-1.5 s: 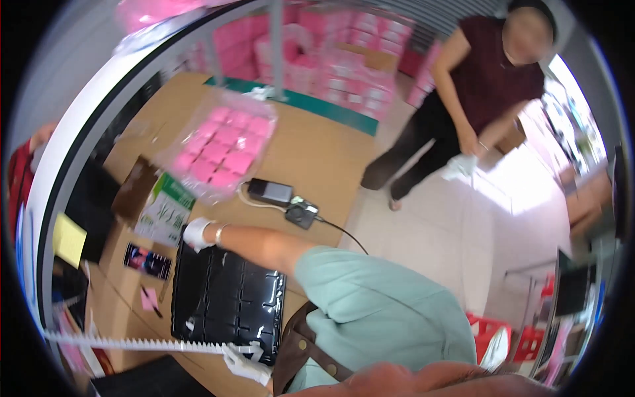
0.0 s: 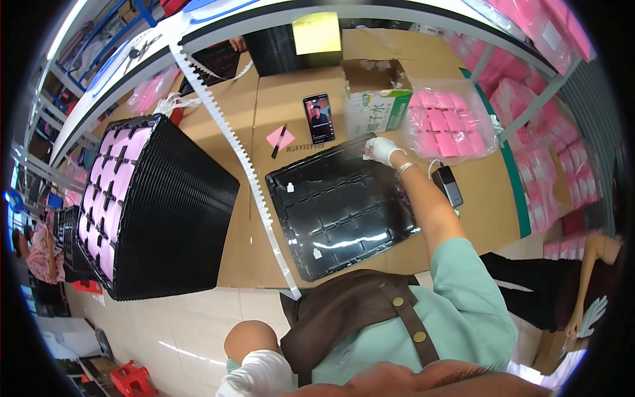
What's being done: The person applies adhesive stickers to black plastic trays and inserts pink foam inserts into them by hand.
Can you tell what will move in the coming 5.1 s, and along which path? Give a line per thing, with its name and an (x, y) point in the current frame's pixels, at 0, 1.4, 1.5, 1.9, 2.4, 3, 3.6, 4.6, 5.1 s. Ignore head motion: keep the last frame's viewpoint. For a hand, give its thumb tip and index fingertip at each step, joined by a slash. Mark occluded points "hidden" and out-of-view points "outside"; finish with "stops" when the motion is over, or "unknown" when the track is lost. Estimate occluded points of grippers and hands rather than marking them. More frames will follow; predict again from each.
left hand: (324, 374)/(328, 364) (305, 246)/(304, 244) (305, 246)/(304, 244) (308, 245)/(308, 242) (301, 251)/(301, 246) stops
right hand: (367, 158)/(367, 154) (373, 153)/(375, 155) (379, 154)/(377, 157) (307, 181)/(305, 177) (293, 190)/(295, 187) (302, 187)/(303, 186) (299, 183)/(302, 180) (326, 250)/(326, 247) (331, 200)/(333, 201)

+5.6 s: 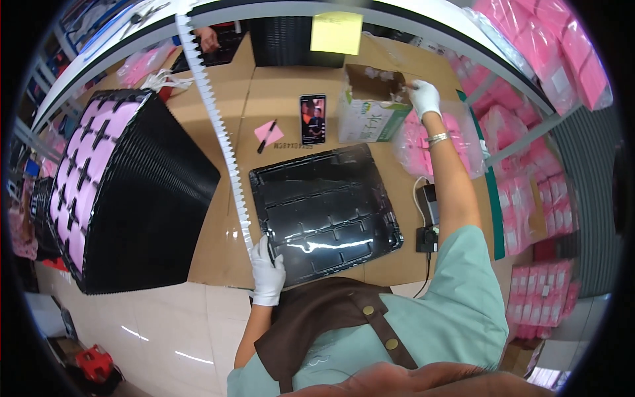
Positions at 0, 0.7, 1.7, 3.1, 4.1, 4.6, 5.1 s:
pink foam insert: (437, 144) (441, 147) (321, 193) (324, 214) stops
left hand: (279, 258)/(263, 238) (353, 205)/(351, 197) (280, 215)/(279, 214) (262, 270)/(247, 260) (293, 204)/(280, 183) (300, 235)/(295, 219) (295, 257)/(282, 234)
right hand: (409, 87)/(407, 85) (444, 148)/(445, 146) (363, 187)/(362, 185) (409, 215)/(415, 211) (361, 159)/(360, 154) (360, 200)/(361, 196) (377, 237)/(367, 205)

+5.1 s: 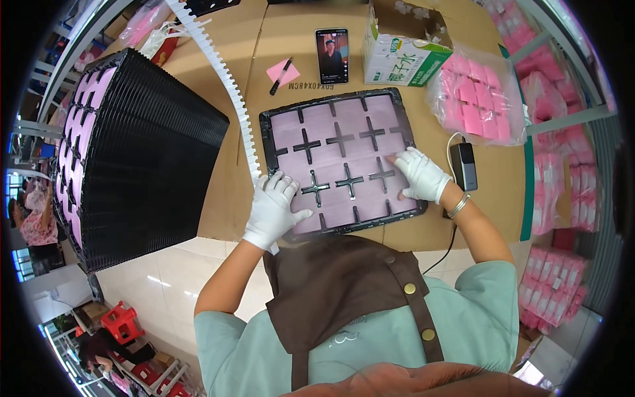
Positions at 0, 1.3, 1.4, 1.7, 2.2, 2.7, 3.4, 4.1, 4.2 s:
black plastic tray: (342, 164) (336, 150) (326, 152) (94, 154) (99, 130) (94, 141) stops
pink foam insert: (342, 164) (338, 151) (328, 154) (91, 158) (96, 133) (91, 143) stops
long white sticker strip: (235, 97) (235, 97) (235, 97) (235, 97) (235, 97) (235, 97) (196, 118) (190, 119) (188, 122)
left hand: (308, 212)/(295, 185) (279, 233)/(256, 215) (265, 241)/(240, 223) (95, 290)/(81, 274) (78, 229)/(78, 223) (158, 229)/(141, 228) (252, 162)/(257, 162) (242, 169)/(245, 166) (244, 168)/(248, 167)
right hand: (402, 193)/(393, 157) (437, 151)/(425, 156) (441, 150)/(427, 153) (409, 147)/(400, 149) (367, 159)/(362, 163) (250, 117)/(258, 104) (271, 162)/(269, 156) (272, 187)/(273, 185) (272, 193)/(272, 191)

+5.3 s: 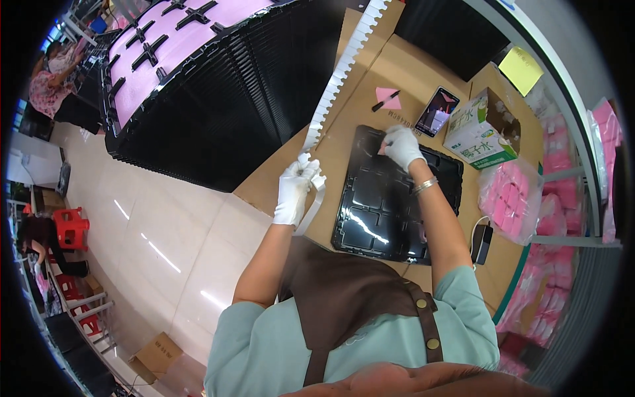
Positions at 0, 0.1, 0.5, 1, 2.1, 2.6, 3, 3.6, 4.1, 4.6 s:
long white sticker strip: (326, 104) (328, 102) (332, 96) (356, 93) (357, 79) (361, 86) (336, 98) (329, 106) (358, 103) (354, 95)
small white sticker: hidden hidden hidden hidden hidden hidden (377, 202) (357, 224) stops
left hand: (316, 162)/(316, 162) (319, 164)/(319, 164) (336, 162)/(335, 160) (361, 164)/(362, 160) (357, 160)/(359, 161) (376, 171)/(375, 171) (347, 160)/(349, 159) (340, 164)/(340, 161) (366, 176)/(368, 176) (356, 186)/(356, 187)
right hand: (383, 152)/(384, 149) (378, 154)/(380, 149) (376, 148)/(381, 134) (361, 184)/(364, 180) (440, 173)/(444, 170) (383, 188)/(384, 184) (377, 204)/(380, 202) (357, 214)/(361, 211) (379, 195)/(381, 195) (432, 236)/(438, 234)

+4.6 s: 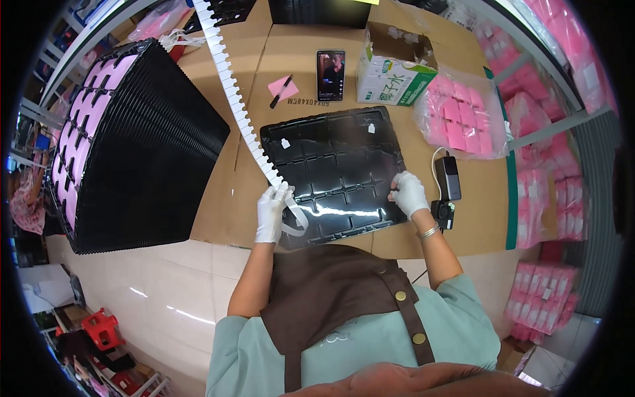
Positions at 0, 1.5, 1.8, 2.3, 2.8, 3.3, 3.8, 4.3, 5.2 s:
long white sticker strip: (236, 109) (237, 112) (239, 113) (239, 114) (239, 104) (240, 106) (230, 117) (226, 126) (232, 139)
left hand: (284, 185)/(289, 185) (287, 186)/(292, 187) (288, 188)/(293, 189) (289, 188)/(293, 189) (289, 189)/(295, 192) (290, 190)/(295, 192) (270, 192)/(278, 193) (254, 207)/(258, 205) (255, 209)/(260, 208)
right hand: (393, 195)/(397, 190) (402, 194)/(401, 193) (397, 190)/(398, 190) (398, 167)/(397, 166) (376, 125)/(376, 123) (376, 125)/(377, 126) (299, 143)/(296, 140) (291, 143)/(292, 140) (314, 214)/(313, 213)

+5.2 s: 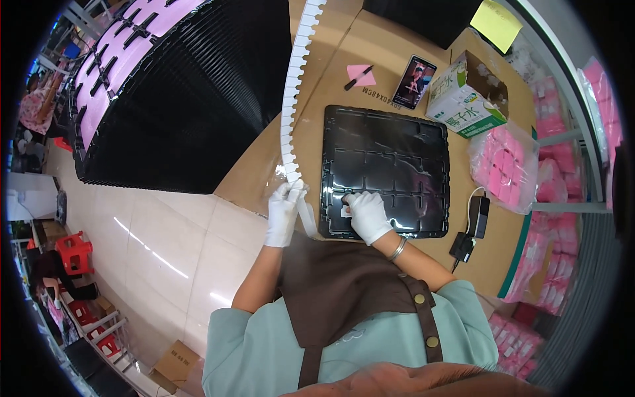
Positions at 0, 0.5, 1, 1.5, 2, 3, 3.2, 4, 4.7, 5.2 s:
pink foam insert: (503, 167) (503, 167) (503, 167) (503, 167) (502, 166) (400, 173) (395, 176) (388, 176) (387, 179) (393, 183)
long white sticker strip: (290, 104) (291, 108) (268, 77) (300, 37) (367, 61) stops
left hand: (298, 184)/(303, 184) (296, 189)/(300, 187) (247, 172)/(251, 175) (242, 165)/(234, 161) (399, 187)/(397, 171) (360, 156)/(354, 146) (352, 169)/(346, 157) (339, 204)/(315, 172) (322, 185)/(307, 171) (376, 176)/(372, 151)
right hand: (352, 207)/(351, 206) (349, 210)/(350, 209) (467, 115)/(465, 112) (491, 154)/(492, 154) (495, 171)/(496, 167) (437, 185)/(437, 181) (436, 187)/(435, 185) (432, 211)/(439, 199) (441, 212)/(449, 209) (436, 167)/(434, 157)

